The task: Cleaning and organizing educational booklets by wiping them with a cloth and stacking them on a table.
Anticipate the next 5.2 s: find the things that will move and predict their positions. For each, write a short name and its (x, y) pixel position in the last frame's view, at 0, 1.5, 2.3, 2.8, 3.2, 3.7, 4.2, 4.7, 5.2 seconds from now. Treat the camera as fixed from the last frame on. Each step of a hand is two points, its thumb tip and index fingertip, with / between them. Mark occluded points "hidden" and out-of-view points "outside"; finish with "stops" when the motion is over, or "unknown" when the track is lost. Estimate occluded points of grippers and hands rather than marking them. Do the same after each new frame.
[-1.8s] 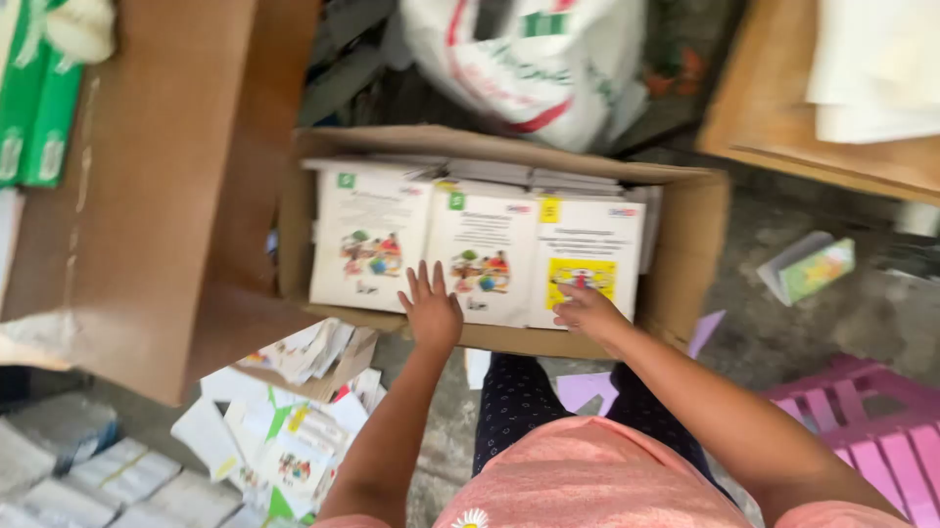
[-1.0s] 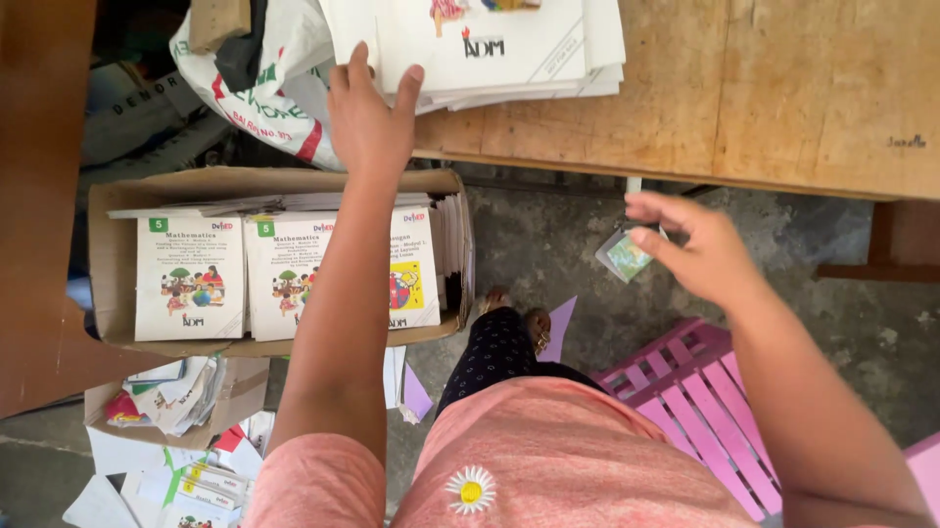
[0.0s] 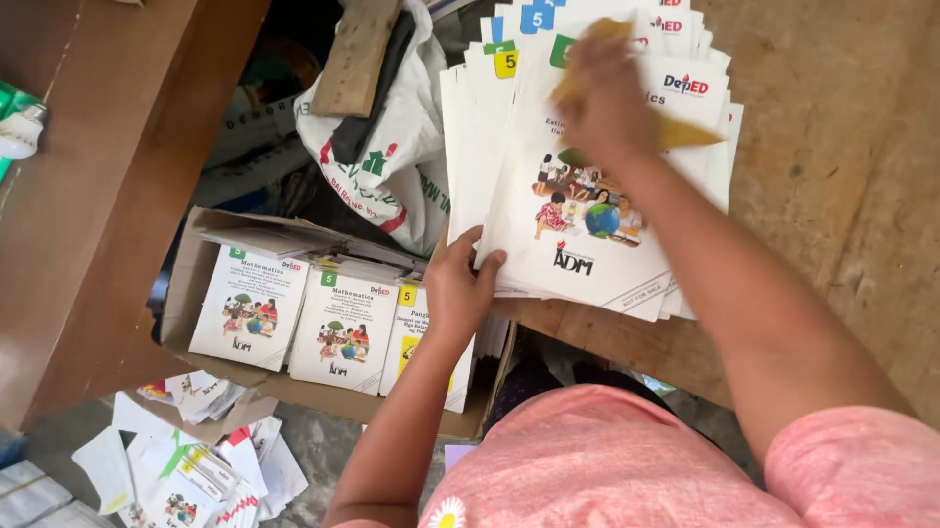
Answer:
yellow cloth: (624, 88) outside (510, 197) (573, 196) (642, 160) (828, 94) (660, 234) (666, 201) (666, 201)
Mathematics booklet with green tab: (602, 179) (591, 78) (620, 146) (617, 155) (612, 158) (628, 125) (595, 134) (906, 201) (910, 242)
left hand: (499, 254)/(479, 229) (625, 211)/(632, 219) (590, 294)/(600, 289) (593, 300)/(601, 298) (578, 301)/(597, 294) (536, 239)/(541, 243) (431, 163)/(459, 143) (741, 266)/(723, 206) (789, 352)/(788, 281)
right hand: (563, 108)/(570, 48) outside (535, 204)/(504, 171) (569, 233)/(558, 186) (631, 204)/(629, 146) (848, 84)/(839, 74) (689, 223)/(690, 168) outside outside

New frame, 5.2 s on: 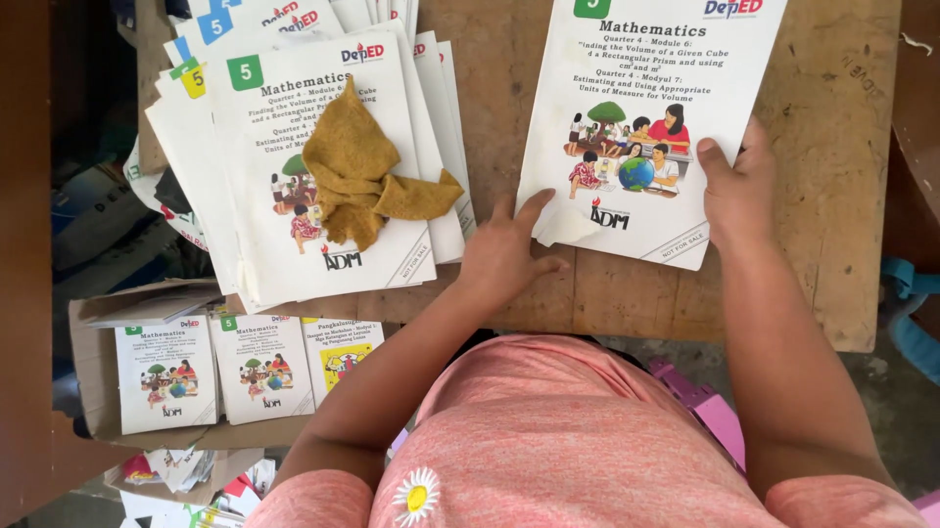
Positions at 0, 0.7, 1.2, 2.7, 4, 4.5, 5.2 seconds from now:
yellow cloth: (360, 173) (360, 173) (360, 173) (353, 205) (489, 107) (317, 196) (314, 22)
Mathematics booklet with green tab: (646, 117) (634, 130) (637, 130) (638, 140) stops
Mathematics booklet with green tab: (323, 164) (323, 164) (323, 164) (323, 164) (83, 141) (288, 132) (277, 160)
left hand: (565, 258)/(547, 193) (540, 224)/(546, 215) (398, 239)/(391, 216) (298, 267)/(288, 263) (26, 207)/(31, 215) (316, 283)/(326, 266) (320, 274)/(324, 269)
right hand: (705, 143)/(713, 118) (666, 164)/(685, 121) (540, 176)/(554, 115) (343, 233)/(330, 177) (487, 79)/(490, 83) (325, 208)/(298, 170) (288, 52)/(295, 4)

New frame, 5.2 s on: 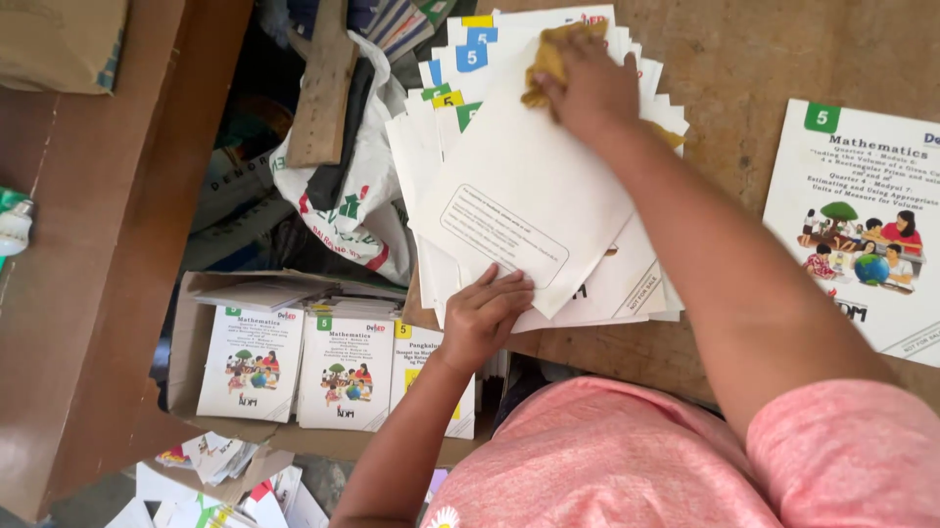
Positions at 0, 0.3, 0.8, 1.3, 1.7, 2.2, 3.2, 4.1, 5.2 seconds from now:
yellow cloth: (558, 62) (540, 242) (634, 163) (609, 218) (609, 218) (609, 218) (477, 216) (482, 177) (541, 86)
Mathematics booklet with green tab: (529, 183) (553, 163) (450, 125) (711, 159) (897, 209) (878, 215) (878, 230) stops
Mathematics booklet with green tab: (624, 279) (624, 279) (624, 279) (624, 279) (624, 279) (624, 279) (529, 183) (544, 171) (545, 187)
left hand: (532, 298)/(534, 294) (527, 297)/(519, 297) (322, 158)/(338, 169) (541, 220)/(462, 164) (751, 302)/(730, 235) (747, 318)/(732, 251) (475, 280)/(449, 274) (462, 259)/(450, 249) (490, 267)/(462, 242)
right hand: (528, 84)/(541, 42) (523, 276)/(511, 238) (642, 160)/(645, 137) (826, 228)/(870, 167) outside outside (475, 265)/(450, 238) (492, 211)/(461, 160) (511, 128)/(526, 111)

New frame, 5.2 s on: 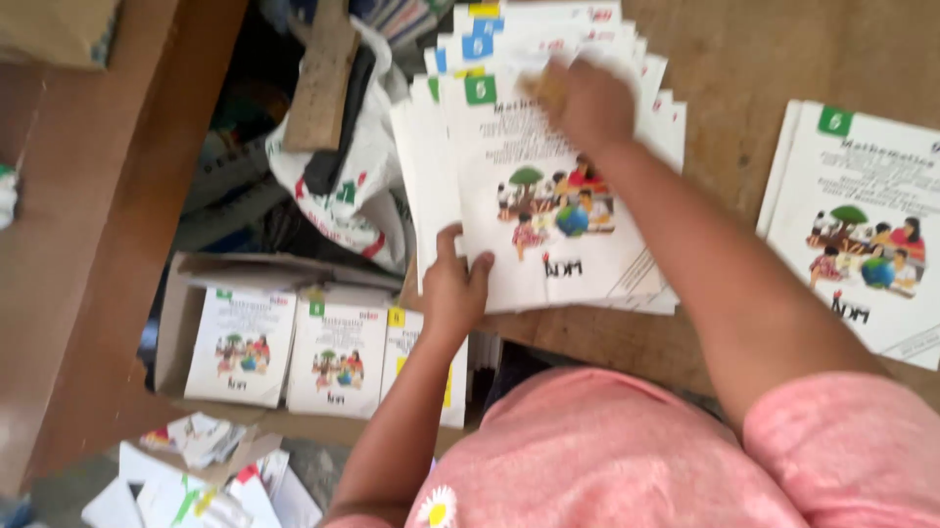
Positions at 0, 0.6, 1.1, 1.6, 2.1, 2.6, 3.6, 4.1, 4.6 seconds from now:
yellow cloth: (546, 88) (535, 146) (723, 126) (638, 113) (566, 102) (476, 109) (603, 143) (602, 139) (601, 149)
Mathematics booklet with green tab: (551, 183) (549, 183) (551, 177) (550, 117) (525, 169) (543, 166) (516, 159) (441, 123) (877, 216)
left hand: (489, 267)/(461, 240) (482, 263)/(462, 240) (494, 281)/(454, 231) (542, 256)/(558, 242) (546, 295)/(552, 290) (546, 298)/(552, 292) (495, 277)/(501, 271) (321, 233)/(318, 225) (721, 288)/(726, 254)
right hand: (515, 129)/(530, 112) (492, 138)/(510, 152) (727, 109)/(742, 90) unknown

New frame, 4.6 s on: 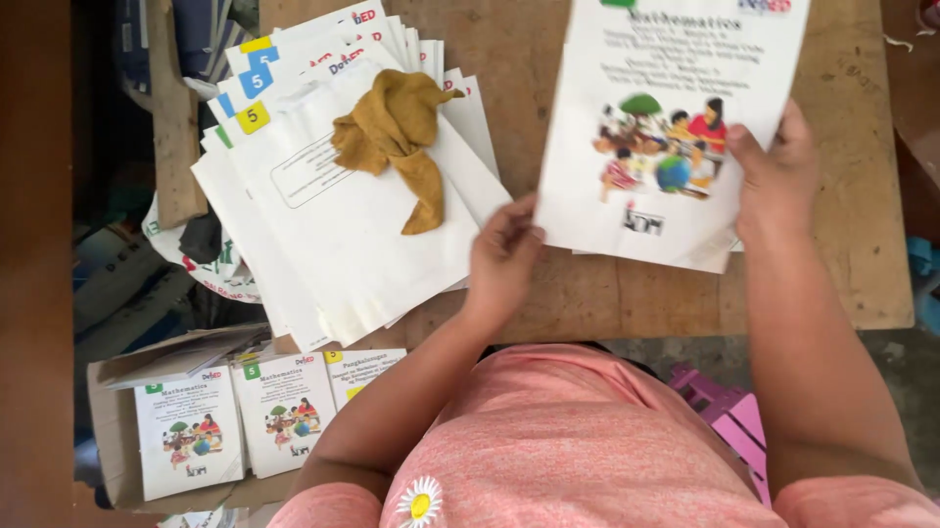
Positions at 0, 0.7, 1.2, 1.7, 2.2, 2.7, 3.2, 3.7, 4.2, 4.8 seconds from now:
yellow cloth: (397, 135) (397, 135) (319, 131) (403, 116) (471, 74) (443, 75) (362, 192) (314, 167) (415, 169) (473, 255)
Mathematics booklet with green tab: (668, 117) (691, 139) stops
plain white Mathematics Module 10 booklet: (360, 205) (360, 205) (360, 205) (360, 205) (267, 136) (264, 193) (382, 189) (393, 185) (377, 202) (206, 163)
left hand: (538, 231)/(534, 198) (422, 305)/(356, 253) (412, 324)/(368, 269) (361, 331)/(370, 285) (144, 258)/(160, 243) outside (332, 238)/(296, 204) (346, 239)/(316, 218) (335, 245)/(296, 221) (118, 261)/(91, 234)
right hand: (724, 125)/(751, 93) (501, 114)/(512, 43) (299, 163)/(289, 126) (388, 129)/(373, 104) (471, 30)/outside (384, 90)/(396, 36) (356, 243)/(328, 207) (312, 191)/(300, 178) (406, 213)/(375, 181) (427, 123)/(410, 132)

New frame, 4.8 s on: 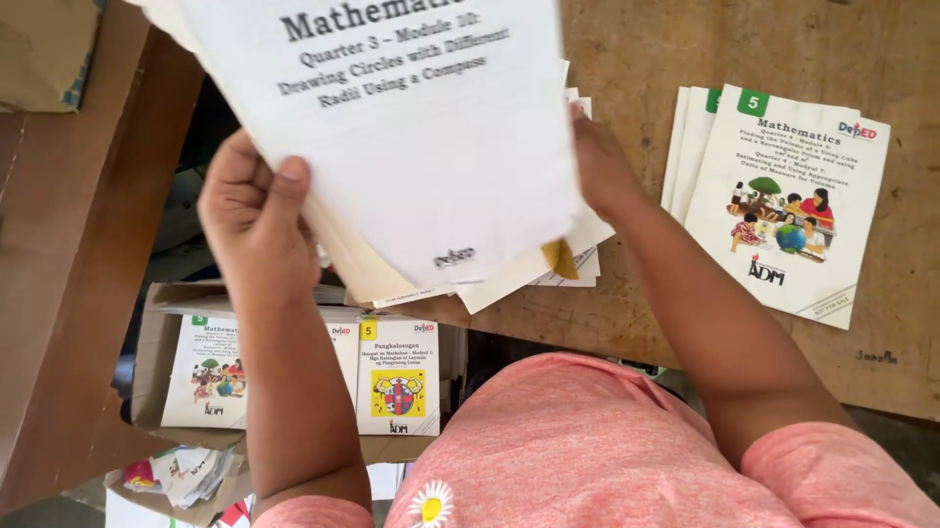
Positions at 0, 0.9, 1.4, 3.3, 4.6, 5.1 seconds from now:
yellow cloth: (560, 255) (520, 171) (508, 188) (618, 79) (423, 187) (530, 124)
plain white Mathematics Module 10 booklet: (411, 95) (795, 206) (787, 199) stops
Mathematics polygons booklet with green tab: (514, 279) (514, 279) (514, 279) (446, 153) (488, 162) (445, 168)
left hand: (306, 163)/(288, 137) (679, 202)/(684, 188) (498, 312)/(457, 241) (345, 146)/(362, 165) (352, 189)/(411, 200) (431, 255)/(412, 220)
right hand: (580, 113)/(539, 127) (863, 249)/(933, 220) (472, 192)/(473, 134) (639, 45)/outside (413, 177)/(406, 179) (518, 138)/(507, 106)

